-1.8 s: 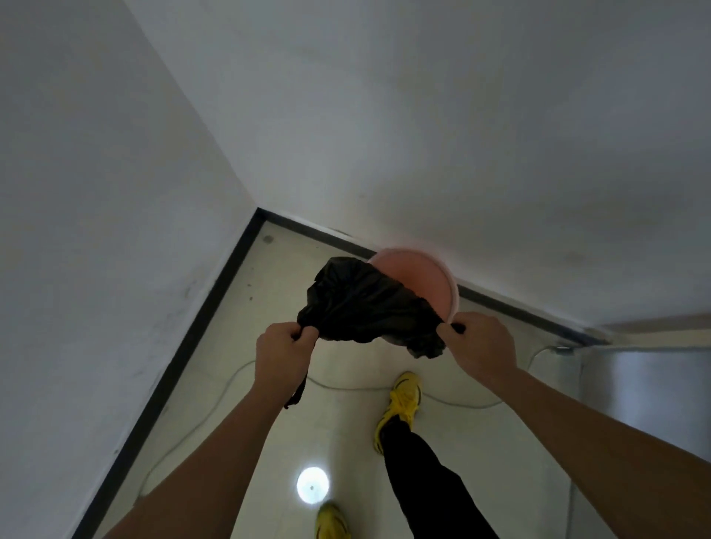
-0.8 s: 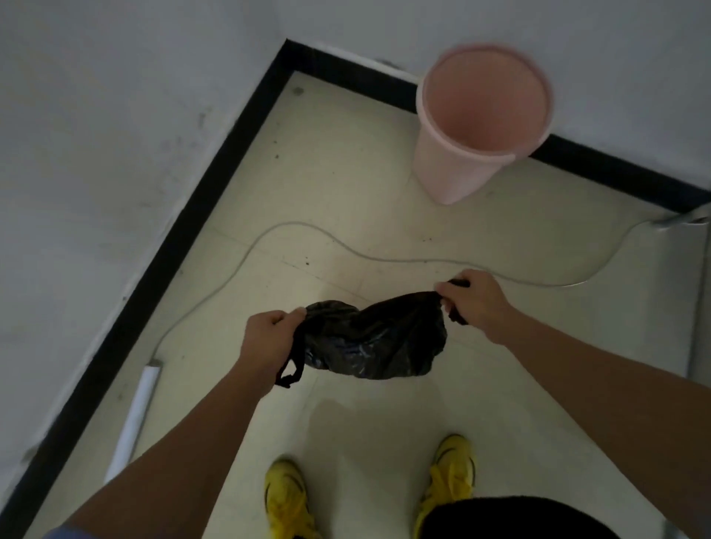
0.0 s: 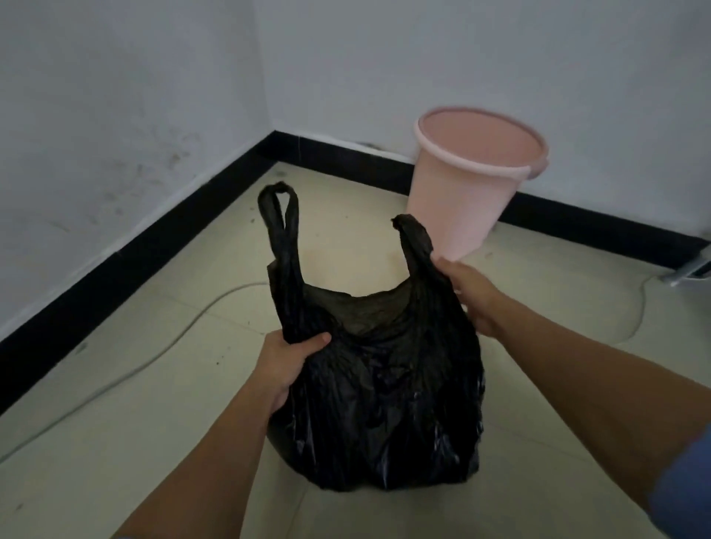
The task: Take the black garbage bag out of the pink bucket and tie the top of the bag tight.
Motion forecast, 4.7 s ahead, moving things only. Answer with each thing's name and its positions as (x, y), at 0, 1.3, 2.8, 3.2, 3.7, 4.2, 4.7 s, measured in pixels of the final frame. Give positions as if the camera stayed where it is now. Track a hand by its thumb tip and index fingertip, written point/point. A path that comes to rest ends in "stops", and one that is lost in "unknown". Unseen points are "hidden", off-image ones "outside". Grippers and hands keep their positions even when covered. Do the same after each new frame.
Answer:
black garbage bag: (380, 395) (362, 395) (365, 411) (368, 410) (364, 404) (339, 403) (343, 407)
left hand: (332, 335)/(324, 330) (321, 305)/(327, 331) (333, 340)/(349, 354) (337, 323)/(349, 341) (314, 330)/(321, 319) (224, 341)/(233, 338) (335, 359)/(309, 384)
right hand: (428, 252)/(437, 267) (400, 283)/(395, 293) (381, 295)/(382, 313) (363, 309)/(376, 322) (370, 291)/(359, 309) (460, 300)/(444, 327) (482, 300)/(469, 319)

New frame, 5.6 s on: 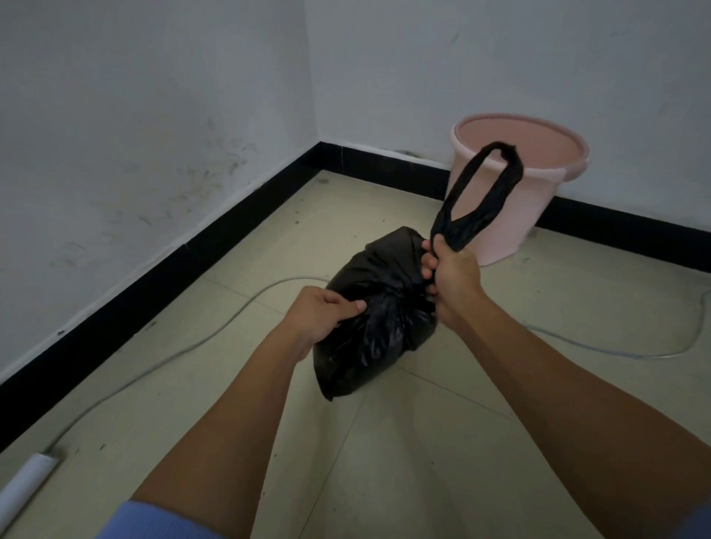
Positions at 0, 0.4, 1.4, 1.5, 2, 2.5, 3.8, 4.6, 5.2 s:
black garbage bag: (375, 313) (392, 386) (385, 397) (382, 386) (375, 377) (368, 378) (387, 405) (376, 390) (367, 386)
left hand: (366, 304)/(358, 315) (336, 288)/(337, 284) (311, 292)/(309, 294) (336, 307)/(330, 306) (355, 334)/(359, 339) (384, 338)/(380, 342) (385, 345)/(388, 341) (344, 333)/(347, 326) (277, 432)/(285, 432)
right hand: (438, 235)/(420, 250) (388, 299)/(405, 314) (393, 324)/(394, 338) (399, 317)/(397, 328) (385, 299)/(383, 308) (411, 300)/(413, 303) (447, 300)/(432, 317) (452, 291)/(452, 297) (381, 386)/(396, 383)

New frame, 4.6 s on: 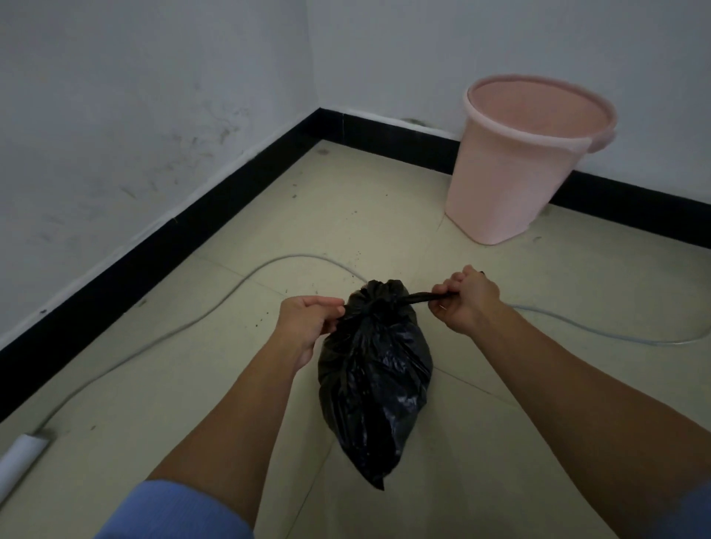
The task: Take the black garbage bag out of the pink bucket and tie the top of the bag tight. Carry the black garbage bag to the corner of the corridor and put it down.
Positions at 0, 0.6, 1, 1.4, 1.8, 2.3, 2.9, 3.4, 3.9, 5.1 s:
black garbage bag: (374, 378) (364, 373) (278, 427) hidden hidden hidden hidden hidden hidden hidden
left hand: (342, 318)/(345, 310) (270, 421)/(278, 420) outside unknown
right hand: (459, 273)/(459, 280) (380, 376)/(397, 371) (393, 356)/(457, 323) unknown

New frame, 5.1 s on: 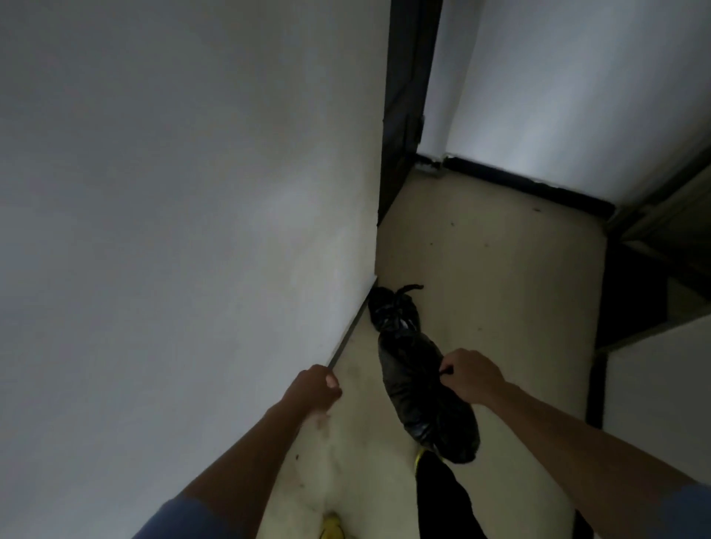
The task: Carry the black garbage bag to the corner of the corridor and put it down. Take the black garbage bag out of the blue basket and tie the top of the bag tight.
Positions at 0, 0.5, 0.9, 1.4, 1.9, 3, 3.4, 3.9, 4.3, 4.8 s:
black garbage bag: (425, 395) (395, 313) (373, 319) (374, 317) (390, 302) hidden hidden hidden hidden hidden
left hand: (338, 389)/(337, 387) (364, 324)/(364, 327) (353, 354)/(355, 357) (359, 342)/(360, 345) (366, 331)/(367, 334) unknown
right hand: (441, 377)/(441, 375) (401, 312)/(407, 318) (384, 323)/(382, 324) (395, 325)/(401, 327) (422, 318)/(425, 323) unknown

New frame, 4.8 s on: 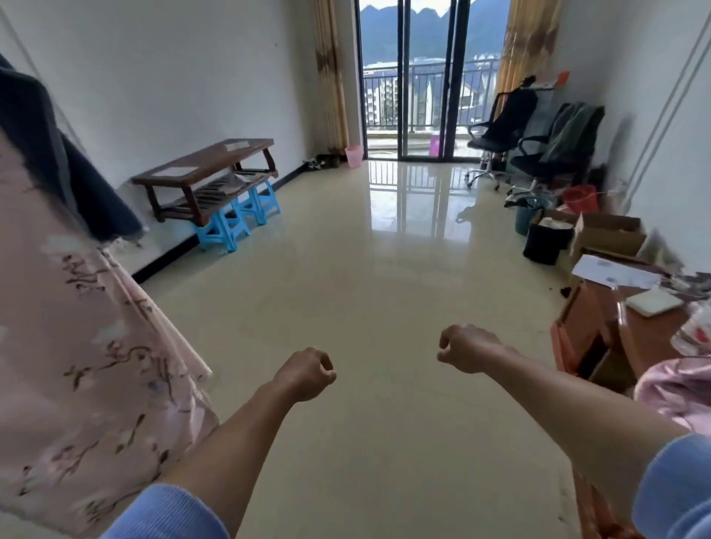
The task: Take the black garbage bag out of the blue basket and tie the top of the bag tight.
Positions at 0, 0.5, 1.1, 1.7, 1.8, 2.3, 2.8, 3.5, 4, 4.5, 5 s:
black garbage bag: hidden (529, 205) (529, 205) (529, 205) (529, 205) (529, 205) (529, 205) (529, 205) (531, 205) (535, 195) (530, 174)
left hand: (333, 375)/(331, 375) (354, 243)/(352, 246) (409, 185)/(407, 188) (441, 156)/(440, 157) (447, 149)/(447, 149) (481, 142)/(480, 143) (501, 139)/(499, 142) (523, 161)/(522, 163) (526, 200)/(520, 202) (525, 189)/(526, 192) (516, 171)/(516, 170)
right hand: (436, 354)/(440, 345) (416, 237)/(421, 236) (453, 193)/(459, 196) (476, 159)/(480, 162) (482, 152)/(485, 155) (511, 150)/(513, 152) (526, 144)/(527, 146) (538, 169)/(537, 172) (529, 204)/(535, 208) (539, 193)/(537, 195) (540, 172)/(536, 173)

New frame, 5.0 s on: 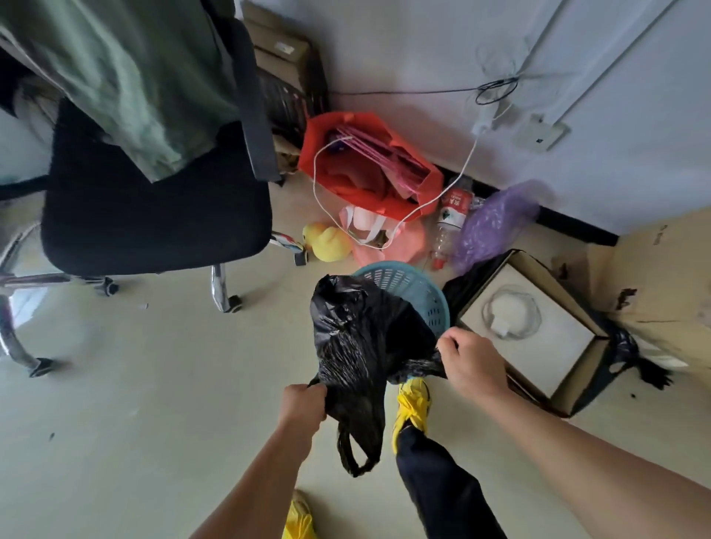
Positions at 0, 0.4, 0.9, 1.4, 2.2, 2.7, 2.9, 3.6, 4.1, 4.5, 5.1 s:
black garbage bag: (367, 339) (290, 448) outside (310, 465) (317, 450) (307, 462) (307, 461) (315, 464) (316, 464) (308, 472) (311, 463)
left hand: (324, 396)/(326, 403) (234, 523)/(251, 532) outside (260, 484)/(250, 447) (274, 443)/(273, 436) (266, 443)/(270, 430) (259, 426)/(260, 421) (292, 454)/(294, 447) (289, 451)/(294, 447) (279, 456)/(283, 456) (285, 450)/(281, 458)
right hand: (447, 337)/(446, 356) (400, 438)/(387, 450) (355, 505)/(353, 534) (361, 432)/(353, 431) (343, 435)/(338, 429) (368, 450)/(330, 421) (330, 475)/(319, 433) (314, 435)/(314, 436) (310, 420)/(310, 423) (300, 434)/(301, 446) (298, 432)/(307, 430)

